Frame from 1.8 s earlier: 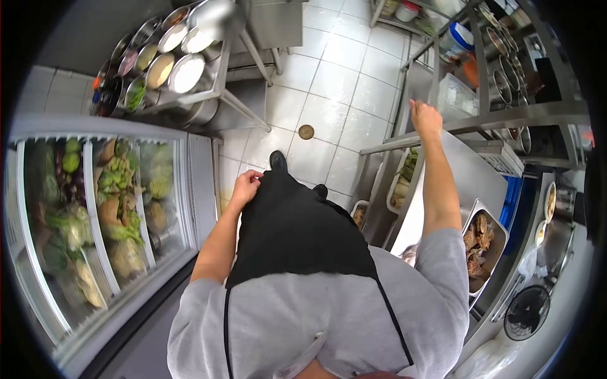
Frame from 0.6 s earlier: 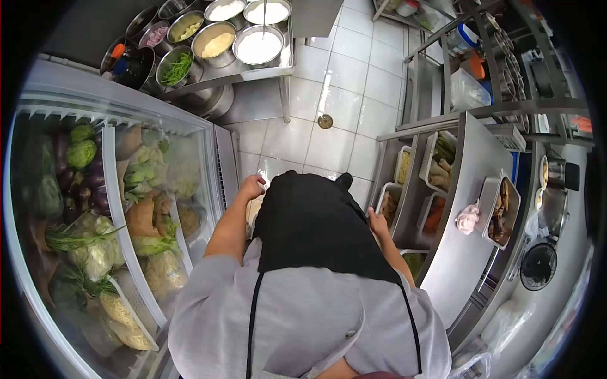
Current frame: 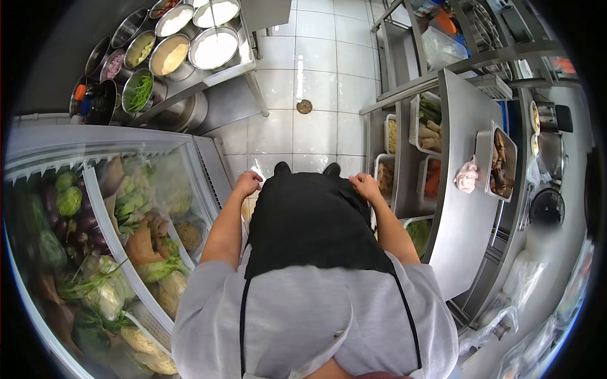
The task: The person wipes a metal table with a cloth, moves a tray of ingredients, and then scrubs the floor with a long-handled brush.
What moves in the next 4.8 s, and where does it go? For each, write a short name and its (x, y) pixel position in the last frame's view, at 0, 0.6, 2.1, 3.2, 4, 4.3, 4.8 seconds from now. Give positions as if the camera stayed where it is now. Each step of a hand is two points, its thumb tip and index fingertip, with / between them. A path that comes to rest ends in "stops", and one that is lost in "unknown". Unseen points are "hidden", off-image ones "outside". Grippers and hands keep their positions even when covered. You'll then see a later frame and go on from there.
pink cloth: (467, 176) (467, 176) (469, 158) stops
left hand: (256, 184)/(260, 181) (272, 201)/(268, 207) (273, 211)/(270, 211) (256, 208)/(258, 207) (196, 117)/(195, 112) (165, 114)/(169, 115) (142, 117)/(150, 116)
right hand: (351, 177)/(356, 183) (368, 174)/(371, 181) (457, 161)/(469, 153) (349, 160)/(358, 171) (262, 46)/(255, 62) (251, 30)/(245, 47) (245, 16)/(231, 35)

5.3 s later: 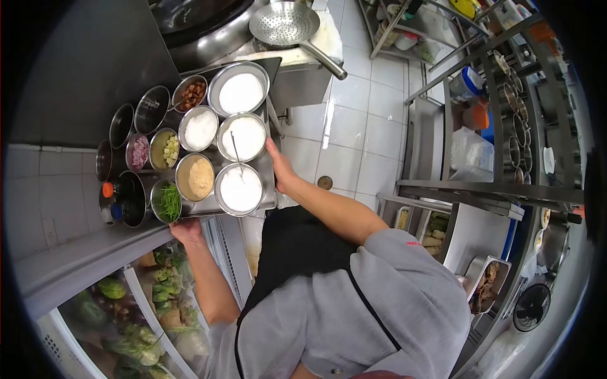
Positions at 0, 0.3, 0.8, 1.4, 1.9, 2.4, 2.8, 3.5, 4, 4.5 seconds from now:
steel table loaded with ingredient bowls: (188, 152) (189, 155) (196, 152) (201, 152) (204, 149) (201, 148) (203, 150) (225, 159) (234, 158) (225, 157)
left hand: (170, 212)/(174, 201) (173, 214)/(176, 203) (181, 216)/(184, 205) (184, 223)/(192, 212) (160, 224)/(173, 212) (160, 225)/(171, 214) (162, 229)/(167, 216) (178, 235)/(183, 221) (186, 238)/(188, 225) (174, 243)/(181, 230)
right hand: (270, 141)/(261, 151) (273, 140)/(265, 152) (285, 137)/(273, 149) (296, 140)/(288, 152) (296, 139)/(290, 149) (299, 139)/(291, 150) (305, 145)/(296, 156) (336, 163)/(322, 168) (349, 164)/(336, 167) (350, 155)/(336, 160)

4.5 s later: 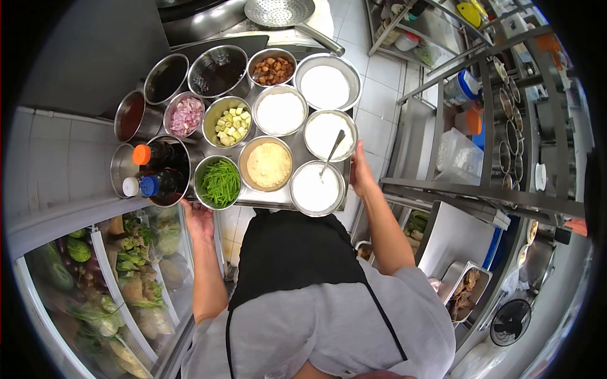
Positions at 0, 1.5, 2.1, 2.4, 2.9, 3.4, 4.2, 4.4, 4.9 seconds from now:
steel table loaded with ingredient bowls: (245, 128) (230, 120) (236, 119) (234, 120) (241, 120) (248, 121) (228, 122) (222, 121) (233, 118)
left hand: (179, 200)/(187, 190) (129, 198)/(139, 184) (128, 191)/(139, 175) (130, 189)/(140, 173) (133, 192)/(143, 175) (134, 191)/(146, 175) (129, 188)/(140, 174) (130, 192)/(140, 177) (125, 208)/(146, 199)
right hand: (360, 139)/(344, 146) (344, 176)/(337, 174) (348, 157)/(329, 160) (345, 154)/(331, 160) (359, 153)/(341, 158) (373, 151)/(355, 155) (368, 148)/(352, 156) (366, 151)/(353, 159) (367, 158)/(354, 157)

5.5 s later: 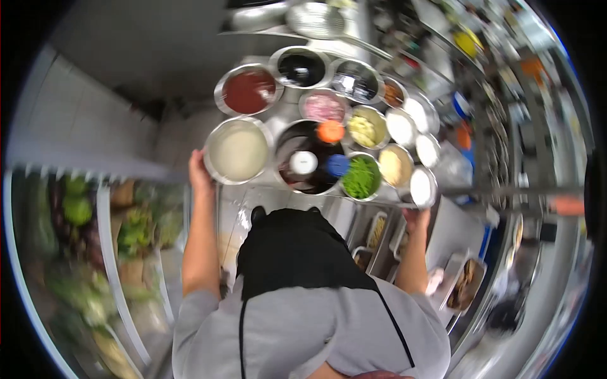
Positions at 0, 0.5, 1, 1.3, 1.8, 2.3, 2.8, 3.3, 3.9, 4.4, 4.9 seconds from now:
steel table loaded with ingredient bowls: (340, 131) (481, 167) (446, 143) (385, 124) (326, 132) (321, 126) (328, 126) (327, 123) (330, 110) (325, 108) (314, 122)
left hand: (194, 152)/(209, 146) (206, 149)/(215, 142) (217, 146)/(225, 141) (219, 149)/(228, 142) (216, 160)/(227, 159) (213, 157)/(226, 156) (216, 165)/(221, 152) (216, 154)/(224, 144) (216, 132)/(225, 123) (215, 131)/(222, 122) (214, 129)/(220, 120)
right hand: (426, 199)/(419, 194) (424, 209)/(404, 204) (422, 203)/(398, 191) (421, 195)/(402, 187) (420, 191)/(404, 182) (418, 189)/(406, 177) (417, 191)/(404, 185) (413, 189)/(405, 180) (411, 181)/(401, 175) (412, 184)/(403, 178) (378, 210)/(372, 213)

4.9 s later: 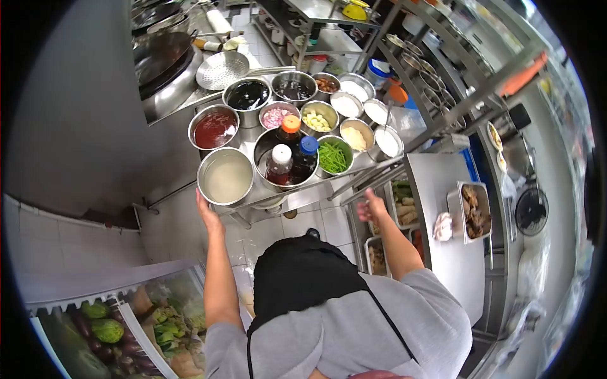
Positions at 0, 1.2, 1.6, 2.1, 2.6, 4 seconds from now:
steel table loaded with ingredient bowls: (292, 133) (357, 157) stops
left hand: (200, 196)/(201, 187) (300, 250)/(303, 249) (361, 241)/(365, 242) (316, 274)/(317, 275) (310, 293)/(314, 286) (365, 262)/(371, 261)
right hand: (370, 191)/(367, 197) (391, 295)/(389, 296) (343, 367)/(335, 368) (360, 361)/(347, 366) (376, 337)/(376, 341) (352, 353)/(345, 357)

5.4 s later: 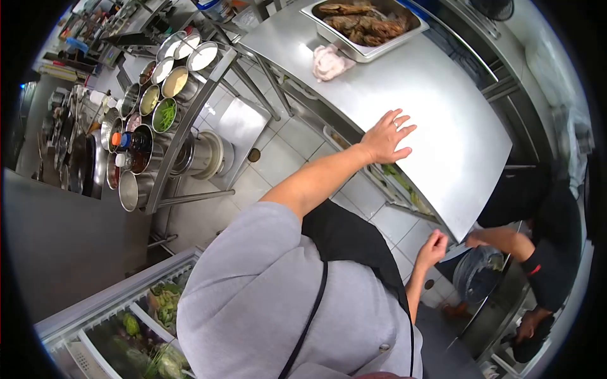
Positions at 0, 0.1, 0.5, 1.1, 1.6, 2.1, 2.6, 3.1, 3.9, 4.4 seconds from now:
left hand: (408, 149)/(413, 126) (398, 145)/(405, 125) (273, 169)/(274, 164) (281, 173)/(286, 165) (259, 209)/(264, 201) (267, 223)/(270, 214) (266, 226)/(270, 220) (270, 220)/(270, 213) (265, 200)/(267, 196) (329, 155)/(329, 159)
right hand: (437, 231)/(432, 237) (453, 217)/(450, 220) (457, 189)/(465, 190) (455, 189)/(461, 190) (454, 188)/(460, 189) (452, 187)/(460, 187) (452, 188)/(461, 187) (452, 187)/(461, 187) (452, 184)/(463, 185) (427, 227)/(441, 229)

